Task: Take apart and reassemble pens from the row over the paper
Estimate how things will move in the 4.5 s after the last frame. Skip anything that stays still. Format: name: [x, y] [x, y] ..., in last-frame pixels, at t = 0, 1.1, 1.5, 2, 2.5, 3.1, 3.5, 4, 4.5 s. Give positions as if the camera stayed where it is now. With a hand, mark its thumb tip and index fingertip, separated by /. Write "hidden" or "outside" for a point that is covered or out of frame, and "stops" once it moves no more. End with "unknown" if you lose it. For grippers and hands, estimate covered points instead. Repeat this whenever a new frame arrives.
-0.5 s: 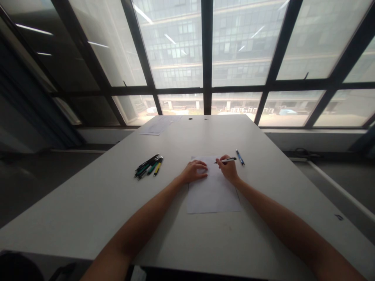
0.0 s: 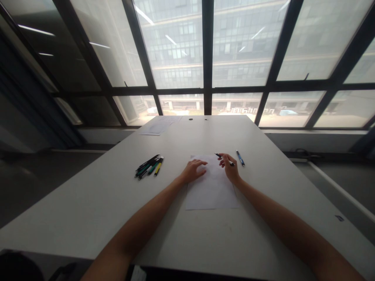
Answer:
black and white pen: [225, 159] [214, 165] [217, 161] [232, 156] [234, 158] [236, 160] [239, 157] [240, 157] hidden
left hand: [206, 171]/[208, 166] [213, 178]/[216, 175] [212, 175]/[215, 168] [208, 169]/[211, 167] stops
right hand: [225, 156]/[219, 156] [216, 166]/[211, 162] [217, 160]/[215, 157] [232, 157]/[230, 155] [234, 158]/[236, 155] [237, 161]/[241, 158] [240, 158]/[242, 160] [240, 158]/[244, 159] [235, 154]/[234, 156]

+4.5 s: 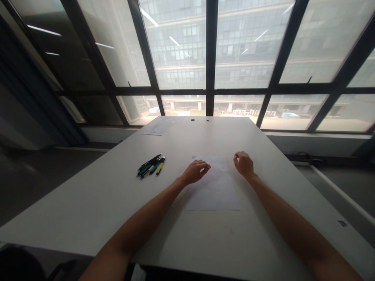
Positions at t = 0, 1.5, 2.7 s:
yellow pen: [160, 167] hidden [205, 160]
left hand: [209, 168]/[211, 170] [169, 161]/[165, 161] [196, 154]/[194, 153]
right hand: [236, 156]/[235, 157] [231, 160]/[230, 162] [211, 160]/[212, 163]

